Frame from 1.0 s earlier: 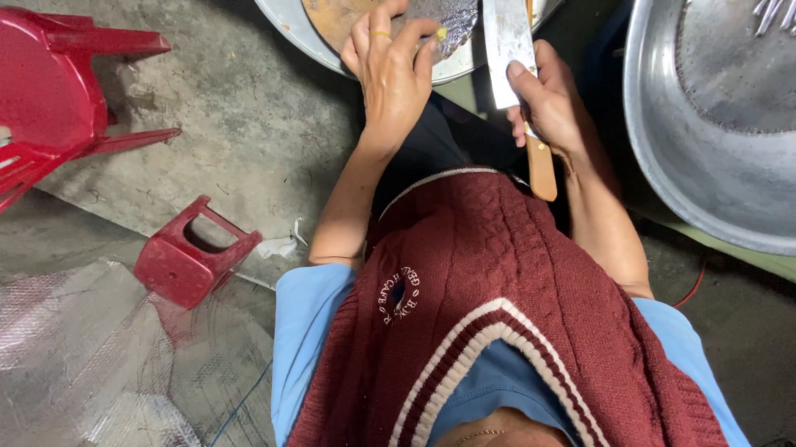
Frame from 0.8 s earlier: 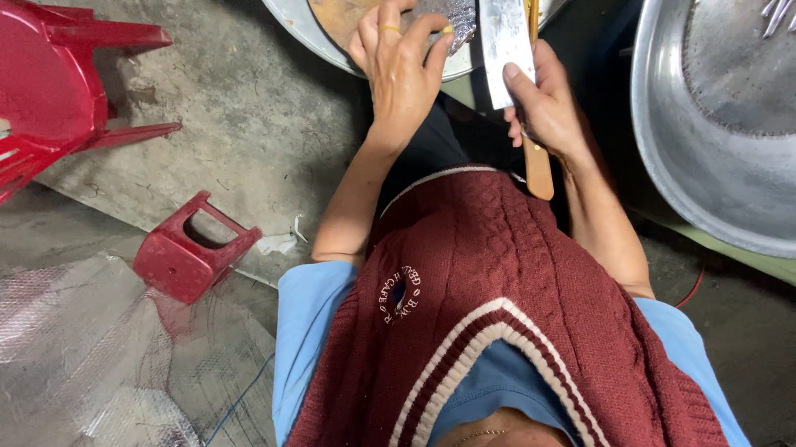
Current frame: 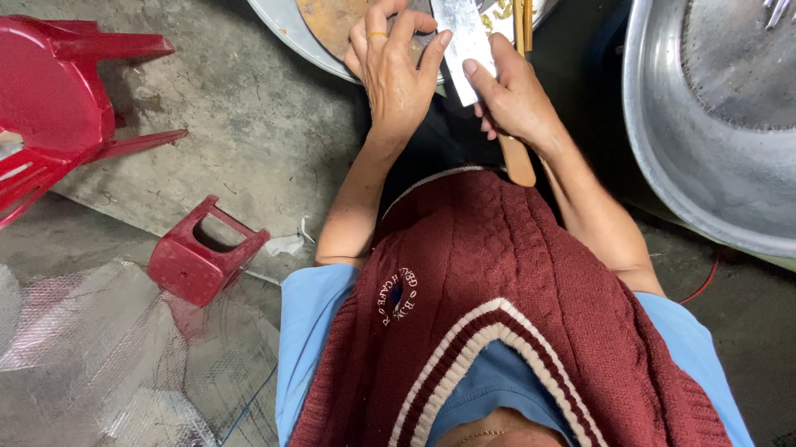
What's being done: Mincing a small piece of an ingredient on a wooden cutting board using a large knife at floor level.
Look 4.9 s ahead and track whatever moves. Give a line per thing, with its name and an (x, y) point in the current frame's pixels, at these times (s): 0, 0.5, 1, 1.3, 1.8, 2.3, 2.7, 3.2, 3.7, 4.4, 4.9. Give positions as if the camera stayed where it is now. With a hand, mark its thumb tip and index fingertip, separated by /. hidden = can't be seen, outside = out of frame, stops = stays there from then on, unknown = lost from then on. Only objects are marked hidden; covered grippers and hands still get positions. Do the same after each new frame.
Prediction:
large knife with wooden handle: (473, 70) (472, 66) (478, 66) (484, 71) (493, 50) (479, 66) (489, 56) (480, 59) (477, 49) (477, 60) (515, 58)
small yellow piece of ginger: hidden hidden hidden hidden (450, 46) (446, 41) (447, 32) (444, 34) (438, 34) (429, 34) hidden
left hand: (451, 35)/(433, 30) (451, 37)/(433, 11) (437, 26)/(425, 1) (428, 31)/(426, 18) (432, 36)/(430, 18) (442, 41)/(438, 32) (437, 42)/(436, 34) (445, 32)/(440, 32) (442, 31)/(436, 24) (431, 32)/(428, 15) (437, 28)/(433, 4)
right hand: (471, 64)/(475, 64) (475, 63)/(485, 58) (479, 57)/(473, 53) (485, 62)/(479, 63) (496, 33)/(494, 28) (487, 63)/(495, 67) (497, 50)/(502, 48) (486, 56)/(498, 53) (485, 53)/(494, 47) (481, 52)/(494, 54) (515, 35)/(504, 43)

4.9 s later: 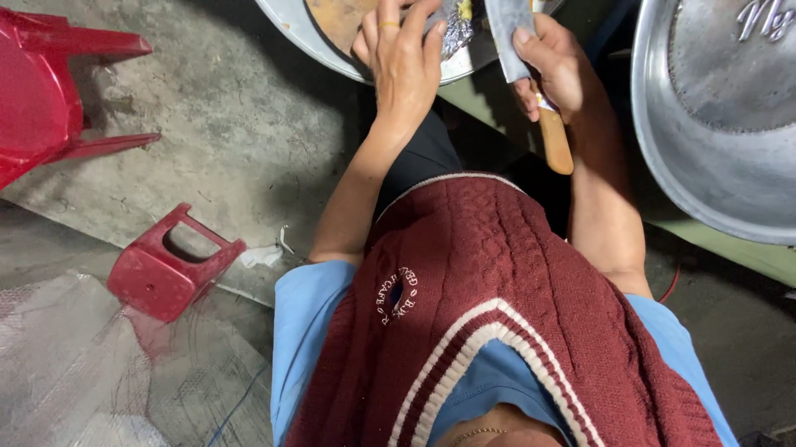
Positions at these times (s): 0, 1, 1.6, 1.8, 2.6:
large knife with wooden handle: (517, 56) (557, 18) hidden hidden outside
right hand: (518, 33)/(507, 42) (554, 25)/outside (521, 10)/outside (532, 2)/outside (514, 32)/outside

